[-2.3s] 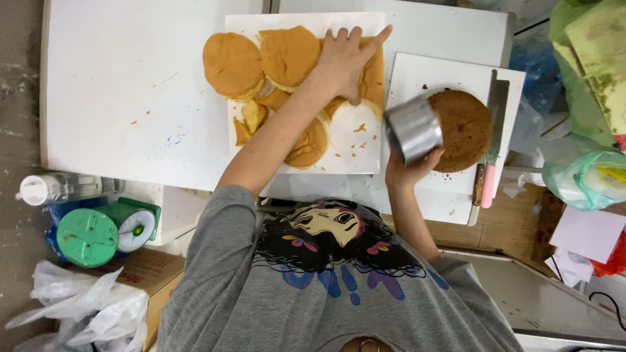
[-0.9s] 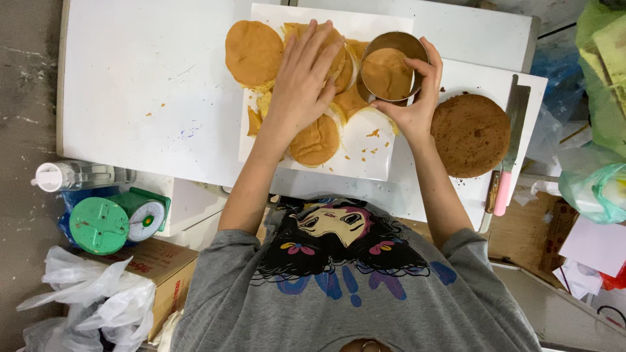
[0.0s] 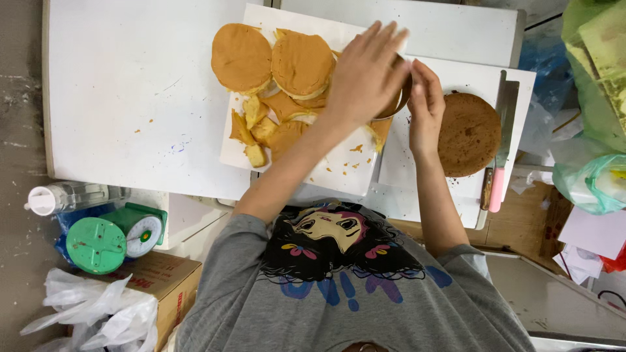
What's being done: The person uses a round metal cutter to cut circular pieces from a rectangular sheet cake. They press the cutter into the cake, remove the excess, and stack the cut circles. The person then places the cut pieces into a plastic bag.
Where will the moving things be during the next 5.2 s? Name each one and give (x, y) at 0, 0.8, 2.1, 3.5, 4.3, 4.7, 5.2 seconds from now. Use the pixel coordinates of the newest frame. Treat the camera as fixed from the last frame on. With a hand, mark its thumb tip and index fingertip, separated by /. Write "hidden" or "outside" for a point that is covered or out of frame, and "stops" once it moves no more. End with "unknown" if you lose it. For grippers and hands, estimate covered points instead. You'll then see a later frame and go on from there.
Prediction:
round metal cutter: (393, 86) (401, 100) (389, 106) (304, 140) (416, 31) (401, 58) (434, 89)
round sponge cake piece: hidden hidden hidden (305, 130) (294, 137) (296, 132) (349, 160)
left hand: (404, 62)/(402, 30) (415, 97)/(416, 71) (409, 89)/(414, 53) (327, 146)/(318, 144) (300, 154)/(267, 131) (316, 152)/(260, 105) (356, 188)/(348, 136)
right hand: (421, 83)/(418, 63) (412, 90)/(398, 70) (412, 93)/(397, 79) (313, 172)/(322, 100) (385, 67)/(464, 6) (379, 86)/(443, 32) (415, 113)/(481, 76)

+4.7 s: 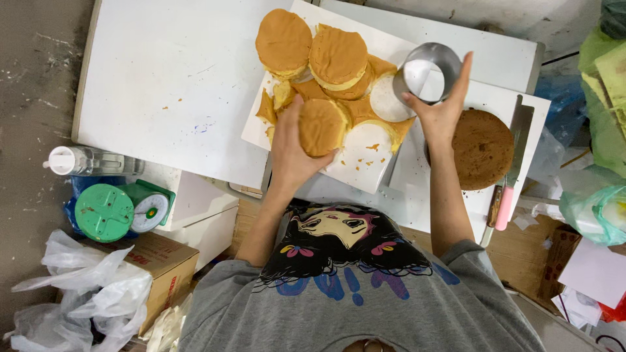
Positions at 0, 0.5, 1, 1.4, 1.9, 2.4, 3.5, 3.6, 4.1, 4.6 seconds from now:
round metal cutter: (428, 75) (457, 109) (440, 151) (409, 216) hidden hidden hidden (416, 170) stops
round sponge cake piece: (322, 127) (366, 163) (364, 174) stops
round sponge cake piece: (312, 134) (312, 134) (322, 136) (319, 134) (376, 174) (385, 173) (395, 172) (459, 135) stops
left hand: (336, 150)/(292, 95) (367, 191)/(370, 139) (329, 166)/(319, 107) (328, 156)/(306, 90) (370, 203)/(385, 143) (375, 208)/(355, 140) (381, 202)/(372, 144) (369, 199)/(350, 144) (255, 155)/(235, 139) (272, 169)/(268, 149)
right hand: (403, 98)/(473, 57) (436, 128)/(502, 103) (434, 182)/(483, 145) (401, 239)/(438, 199) (368, 189)/(392, 157) (410, 200)/(425, 164) (425, 176)/(413, 143) (442, 180)/(435, 146) (449, 163)/(459, 149) (455, 182)/(468, 170)

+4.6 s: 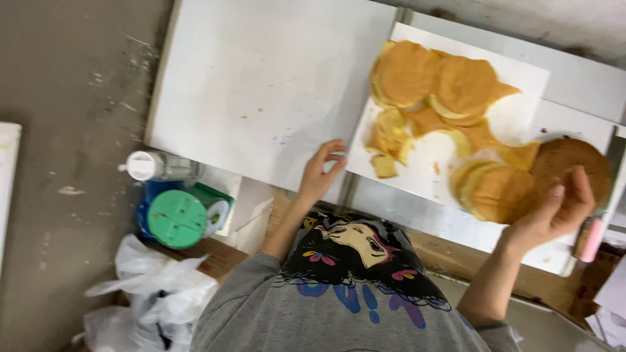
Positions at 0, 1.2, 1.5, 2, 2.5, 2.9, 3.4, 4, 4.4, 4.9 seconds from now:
round sponge cake piece: (468, 186) (468, 186) (468, 186) (468, 186) (468, 186) (468, 186) (468, 186) (468, 186) (468, 186) (584, 135)
round sponge cake piece: (502, 194) (502, 194) (502, 194) (502, 194) (502, 194) (502, 194) (502, 194) (502, 194) (502, 194) (595, 123)
clear plastic bag: hidden hidden hidden outside (418, 125) (336, 145) (301, 104) (315, 121) (337, 121) (351, 121)
left hand: (345, 161)/(342, 142) (499, 205)/(501, 204) (508, 204)/(510, 199) (538, 186)/(546, 171) (323, 121)/(324, 120) (296, 157)/(279, 131) (243, 112)/(262, 122) (306, 150)/(304, 147) (334, 178)/(338, 176) (324, 155)/(328, 125)

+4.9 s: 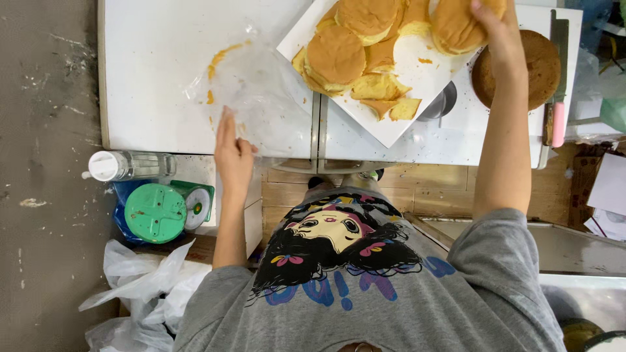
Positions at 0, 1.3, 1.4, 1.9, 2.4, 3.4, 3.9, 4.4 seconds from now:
round sponge cake piece: (450, 37) (248, 144) (231, 142) (189, 121) (215, 118) hidden hidden hidden
round sponge cake piece: (468, 18) (261, 137) (246, 137) (183, 101) (209, 98) (223, 89) (205, 90) (205, 90)
stack of sponge cake rounds: (335, 56) (335, 56) (335, 56) (335, 56) (335, 56) (335, 56) (335, 56) (314, 22)
clear plastic bag: (252, 98) (231, 104) (214, 110) (239, 108) (253, 113) (255, 102) (235, 112) (236, 109)
left hand: (239, 142)/(229, 110) (223, 158)/(213, 120) (236, 162)/(235, 130) (276, 193)/(289, 163) (259, 186)/(259, 157) (259, 177)/(251, 169) (169, 168)/(154, 131) (172, 167)/(153, 131)
right hand: (477, 11)/outside (286, 121)/(265, 121) (269, 126)/(256, 122) (204, 132)/(195, 83) (223, 115)/(217, 87) (244, 102)/(224, 72) (279, 99)/(262, 85) (288, 21)/outside

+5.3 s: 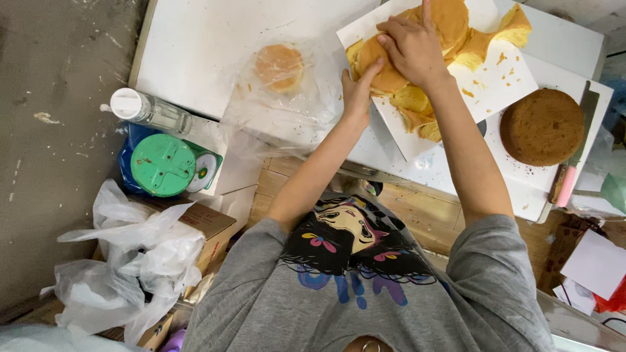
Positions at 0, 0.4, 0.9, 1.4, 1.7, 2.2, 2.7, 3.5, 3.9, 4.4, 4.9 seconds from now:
stack of sponge cake rounds: (382, 65) (390, 62) (390, 57) (386, 106) (301, 155) (253, 131) (259, 105) (244, 117) (252, 116) (246, 109) (261, 103)
clear plastic bag: (279, 96) (279, 96) (279, 96) (279, 96) (279, 96) (280, 96) (283, 100) (296, 101) (299, 96) (297, 94) (304, 97)
small sponge cake scrap: hidden hidden hidden hidden (332, 95) (346, 105) stops
left hand: (380, 63)/(352, 68) (384, 71)/(352, 66) (398, 62)/(332, 49) (407, 103)/(357, 25) (253, 145)/(237, 143) (261, 161)/(238, 119) (282, 159)/(271, 115) (281, 174)/(279, 144) (279, 174)/(275, 140) (273, 169)/(265, 133) (265, 167)/(262, 139)
right hand: (383, 36)/(382, 29) (417, 58)/(422, 31) (424, 94)/(438, 62) (446, 102)/(415, 69) (372, 135)/(326, 110) (285, 110)/(286, 88) (287, 91)/(280, 83) (288, 96)/(275, 85) (278, 82)/(268, 67) (281, 84)/(275, 66) (286, 84)/(285, 63)

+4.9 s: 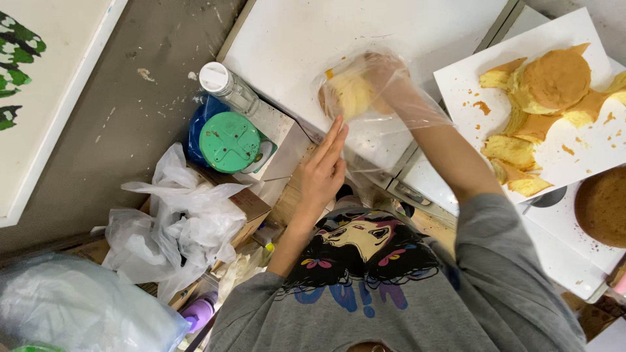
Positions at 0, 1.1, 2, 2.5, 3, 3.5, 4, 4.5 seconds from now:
round sponge cake piece: hidden (366, 89) hidden hidden hidden (373, 61) (342, 31) (339, 43)
stack of sponge cake rounds: (346, 95) (325, 81) (327, 127) (329, 148) (341, 149) (337, 101) (322, 74) (310, 78)
clear plastic bag: (377, 98) (364, 70) (344, 78) (357, 128) (384, 136) (349, 68) (324, 46) (357, 63)
small sponge cake scrap: (421, 113) (421, 113) (421, 113) (421, 113) (421, 113) (421, 113) (413, 116) (491, 178)
left hand: (336, 157)/(345, 129) (305, 40)/(306, 17) (378, 71)/(391, 67) (372, 105)/(373, 103) (374, 152)/(374, 84) (340, 52)/(341, 44) (325, 36)/(318, 29) (377, 160)/(367, 140)
right hand: (360, 82)/(363, 62) (446, 70)/(451, 66) (353, 102)/(372, 51) (341, 117)/(331, 109) (350, 122)/(348, 117) (353, 117)/(373, 79) (408, 119)/(414, 105) (480, 172)/(491, 169)

